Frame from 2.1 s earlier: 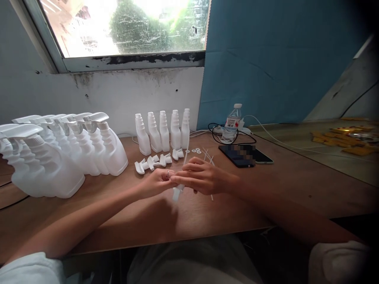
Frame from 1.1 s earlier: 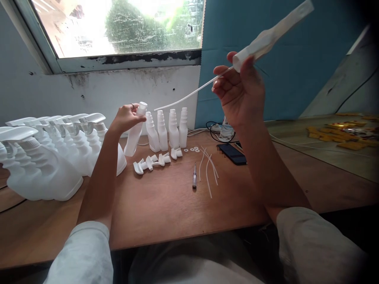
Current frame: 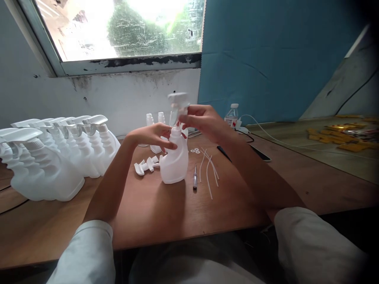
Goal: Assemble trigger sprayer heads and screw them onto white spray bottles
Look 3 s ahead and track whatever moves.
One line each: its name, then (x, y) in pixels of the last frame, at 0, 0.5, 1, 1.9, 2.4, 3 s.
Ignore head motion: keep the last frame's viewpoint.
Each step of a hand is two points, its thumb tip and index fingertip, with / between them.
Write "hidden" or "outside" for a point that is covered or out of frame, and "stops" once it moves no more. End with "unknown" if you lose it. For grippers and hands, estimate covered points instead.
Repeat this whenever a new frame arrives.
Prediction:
white trigger sprayer head with dip tube: (178, 102) (171, 119) stops
white plastic spray bottle: (175, 160) (173, 164) (173, 164) (174, 167) stops
left hand: (176, 148)/(179, 144) (162, 144)/(162, 143) (172, 120)/(175, 115) (169, 120)/(166, 121) stops
right hand: (181, 117)/(178, 119) (169, 133)/(169, 124) (169, 134)/(167, 128) (168, 132)/(166, 128) (167, 133)/(167, 126) (162, 134)/(166, 132)

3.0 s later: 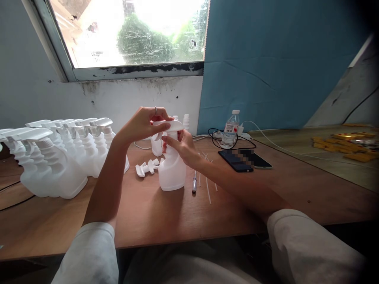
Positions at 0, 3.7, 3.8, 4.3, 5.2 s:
white trigger sprayer head with dip tube: (172, 126) (62, 133) stops
white plastic spray bottle: (172, 169) (85, 169) stops
white trigger sprayer head: (142, 170) (142, 170) (149, 167) (146, 167) (177, 189)
left hand: (170, 126)/(169, 126) (154, 169)/(150, 161) (153, 174)/(149, 163) (143, 173)/(147, 166) (175, 199)/(175, 181)

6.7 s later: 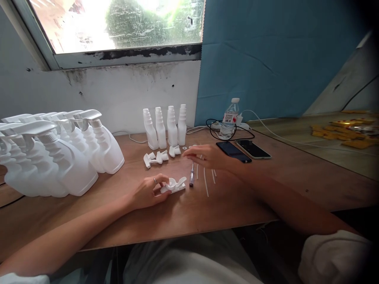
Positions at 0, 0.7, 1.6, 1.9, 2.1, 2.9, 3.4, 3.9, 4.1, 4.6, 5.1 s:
white trigger sprayer head: (174, 185) (174, 185) (176, 186) (176, 186) (175, 186) (174, 187) (168, 166) (210, 105) (230, 73) (269, 52) (272, 49)
white plastic spray bottle: (150, 132) (150, 132) (150, 132) (150, 132) (150, 132) (150, 132) (150, 132) (150, 132) (149, 131) (140, 127) (145, 129)
thin translucent dip tube: (197, 170) (200, 160) (193, 138) (180, 146) (176, 146) (169, 144) (202, 122) (195, 109) (190, 101) (190, 90) (193, 91)
left hand: (168, 192)/(168, 184) (167, 193)/(171, 183) (173, 194)/(177, 186) (173, 194)/(177, 185) (173, 193)/(175, 188) (173, 192)/(173, 190) (173, 177)/(175, 147) (152, 120)/(141, 113) (151, 122)/(146, 116) (151, 125)/(155, 111) (156, 128)/(164, 114)
right hand: (191, 159)/(185, 159) (201, 149)/(201, 151) (185, 164)/(185, 162) (176, 174)/(175, 175) (172, 178)/(175, 181) (171, 179)/(174, 183) (182, 166)/(171, 168) (207, 115)/(210, 104) (210, 92)/(215, 77) (236, 62)/(229, 70) (235, 62)/(230, 70)

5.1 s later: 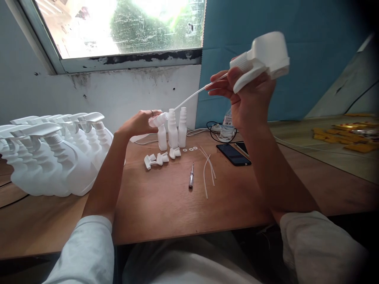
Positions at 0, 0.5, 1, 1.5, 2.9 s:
white trigger sprayer head: (263, 59) (184, 113) (176, 120) (171, 123) (171, 121)
white plastic spray bottle: (145, 132) (175, 160) (173, 164) (172, 166) (173, 169)
left hand: (156, 130)/(164, 116) (174, 149)/(175, 145) (157, 129)/(161, 130) (175, 124)/(176, 119) (170, 120)/(170, 120)
right hand: (230, 70)/(226, 76) (174, 128)/(177, 121) (166, 132)/(173, 124) (166, 134)/(168, 125) (169, 132)/(166, 137)

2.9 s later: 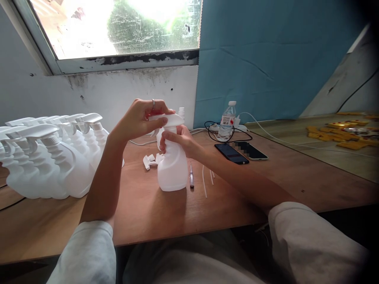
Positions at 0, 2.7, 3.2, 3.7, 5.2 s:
white trigger sprayer head: (170, 121) hidden hidden hidden (54, 132)
white plastic spray bottle: (172, 168) hidden hidden (88, 172) (88, 172)
white trigger sprayer head: (147, 162) (147, 162) (147, 162) (147, 162) (170, 185)
right hand: (167, 132)/(165, 137) (190, 115)/(177, 109) (197, 111)/(184, 106) (187, 136)/(185, 137) (178, 180)/(171, 175)

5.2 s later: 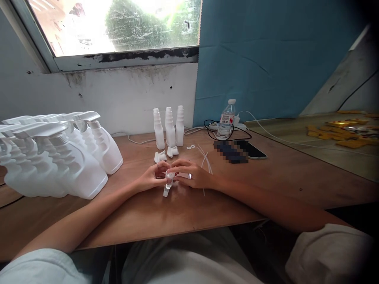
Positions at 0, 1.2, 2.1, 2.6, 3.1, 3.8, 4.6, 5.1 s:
thin translucent dip tube: (203, 165) (203, 165) (203, 165) (203, 165) (196, 169) (215, 181) (199, 139) (193, 143)
left hand: (171, 181)/(171, 171) (171, 182)/(168, 179) (172, 183)/(173, 177) (172, 182)/(172, 175) (173, 181)/(175, 174) stops
right hand: (176, 179)/(170, 174) (177, 176)/(171, 179) (193, 161)/(193, 163) (194, 159)/(194, 159) (206, 160)/(203, 164) (203, 160)/(202, 164) (179, 164)/(175, 166) (179, 166)/(175, 169)

